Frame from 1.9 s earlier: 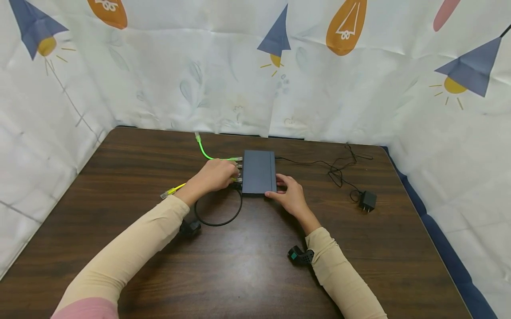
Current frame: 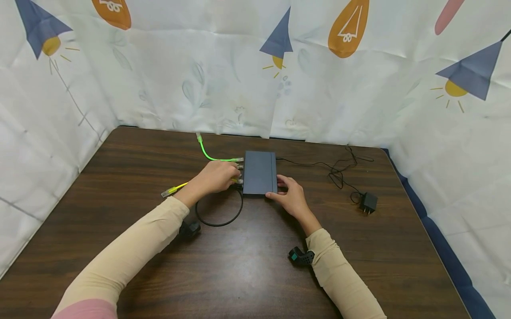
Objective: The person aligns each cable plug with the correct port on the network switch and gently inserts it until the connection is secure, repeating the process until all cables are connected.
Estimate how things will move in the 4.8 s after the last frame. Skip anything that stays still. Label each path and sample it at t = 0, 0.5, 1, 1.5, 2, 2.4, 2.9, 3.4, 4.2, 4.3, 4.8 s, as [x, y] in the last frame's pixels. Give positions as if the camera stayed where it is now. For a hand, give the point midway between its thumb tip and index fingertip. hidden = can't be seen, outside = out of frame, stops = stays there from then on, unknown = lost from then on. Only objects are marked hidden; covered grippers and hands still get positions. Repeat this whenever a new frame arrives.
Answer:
yellow ethernet cable: [180, 186] [180, 187] [181, 187] [183, 185] [182, 186] [181, 187] [180, 188] [233, 182] stops

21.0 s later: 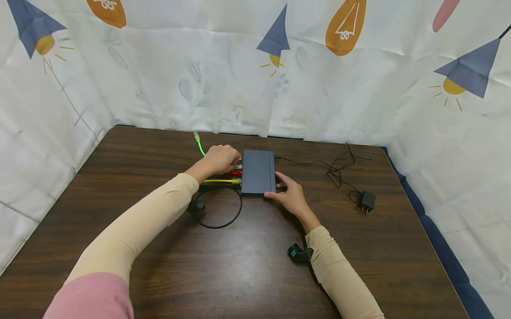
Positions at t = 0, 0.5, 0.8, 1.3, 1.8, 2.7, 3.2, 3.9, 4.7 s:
right hand: [262, 184] [262, 184] [262, 184] [262, 184] [262, 184] [265, 173] [263, 169] stops

